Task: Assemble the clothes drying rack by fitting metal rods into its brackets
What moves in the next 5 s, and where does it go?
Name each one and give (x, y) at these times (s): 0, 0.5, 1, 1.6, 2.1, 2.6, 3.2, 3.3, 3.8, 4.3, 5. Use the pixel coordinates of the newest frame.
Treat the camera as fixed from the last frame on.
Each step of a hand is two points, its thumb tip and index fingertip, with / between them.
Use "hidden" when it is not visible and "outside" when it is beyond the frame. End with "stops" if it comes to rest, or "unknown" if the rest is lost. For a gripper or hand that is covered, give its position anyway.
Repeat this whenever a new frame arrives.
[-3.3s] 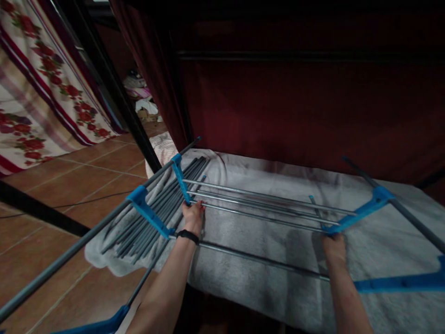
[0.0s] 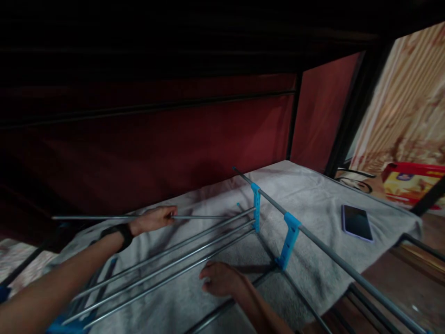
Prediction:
grey metal rod: hidden (112, 245) outside outside outside outside outside outside stops

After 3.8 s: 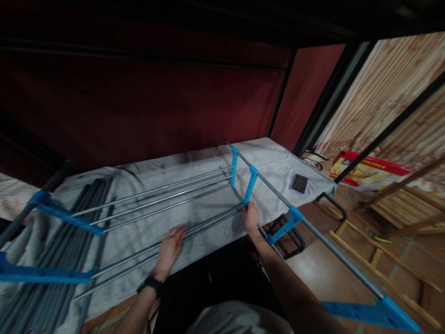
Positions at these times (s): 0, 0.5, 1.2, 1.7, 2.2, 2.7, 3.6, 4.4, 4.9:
grey metal rod: (178, 241) (179, 242) (177, 242) (176, 243) (184, 242) (184, 250) (178, 245) (165, 233) (153, 230)
left hand: (185, 234)/(188, 231) (185, 235)/(189, 232) (185, 235)/(189, 231) (185, 236)/(189, 231) (184, 238)/(191, 231) (180, 258)/(187, 246) (173, 259)/(185, 239) (143, 253)/(154, 232) (143, 237)/(139, 227)
right hand: (246, 208)/(246, 206) (244, 208)/(245, 206) (244, 208)/(246, 206) (245, 209)/(246, 207) (245, 210)/(248, 208) (244, 211)/(249, 204) (224, 205)/(222, 206) (218, 204)/(218, 204) (211, 210)/(210, 205)

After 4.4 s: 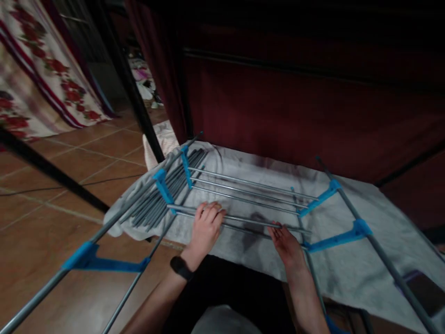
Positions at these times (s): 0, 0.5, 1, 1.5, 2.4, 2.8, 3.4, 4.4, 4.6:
grey metal rod: (229, 218) (225, 211) (221, 172) (248, 198) (236, 209) (237, 207) stops
left hand: (214, 224)/(226, 214) (225, 214)/(223, 203) (229, 176)/(230, 161) (263, 201)/(268, 192) (237, 212)/(243, 209) (221, 206)/(224, 205) (208, 202)/(212, 201) (223, 204)/(226, 205) (222, 203)/(225, 205)
right hand: (281, 226)/(281, 226) (273, 226)/(274, 222) (275, 232)/(275, 227) (288, 229)/(286, 225) (286, 221)/(286, 221) (294, 220)/(300, 223) (295, 223)/(299, 226) (293, 228)/(296, 227) (295, 227)/(297, 228)

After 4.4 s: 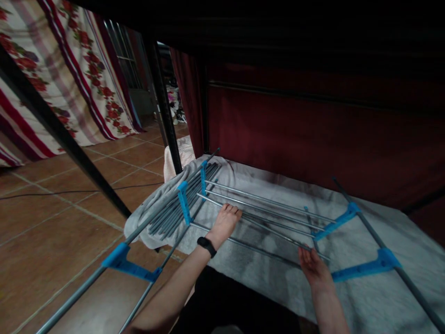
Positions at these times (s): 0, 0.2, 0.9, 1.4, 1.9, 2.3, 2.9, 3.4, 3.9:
grey metal rod: (253, 222) (253, 222) (255, 223) (254, 220) (254, 220) (253, 204) (265, 203) (256, 216) (253, 224)
left hand: (238, 217)/(240, 219) (237, 217)/(239, 218) (220, 212)/(226, 211) (223, 198)/(209, 181) (231, 206)/(228, 206) (254, 202)/(255, 199) (266, 207)/(269, 201) (259, 221)/(266, 217) (242, 224)/(246, 221)
right hand: (310, 251)/(313, 251) (312, 250)/(315, 252) (313, 252)/(317, 248) (310, 257)/(313, 252) (310, 260)/(314, 256) (292, 246)/(294, 241) (323, 233)/(320, 227) (325, 228)/(325, 226) (321, 244)/(322, 247)

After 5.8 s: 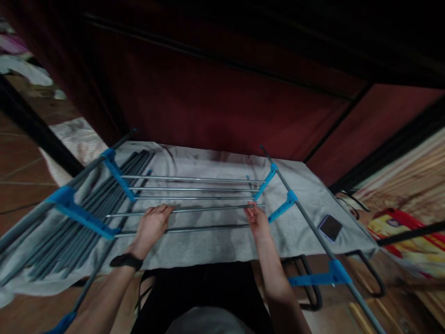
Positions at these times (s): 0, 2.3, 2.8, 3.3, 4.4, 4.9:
grey metal rod: (191, 211) (182, 211) (183, 208) (191, 207) (194, 196) (181, 162)
left hand: (166, 216)/(176, 211) (131, 200)/(131, 201) (145, 199)/(147, 202) (165, 199)/(165, 202) (199, 191)/(199, 190) (190, 174)/(191, 166)

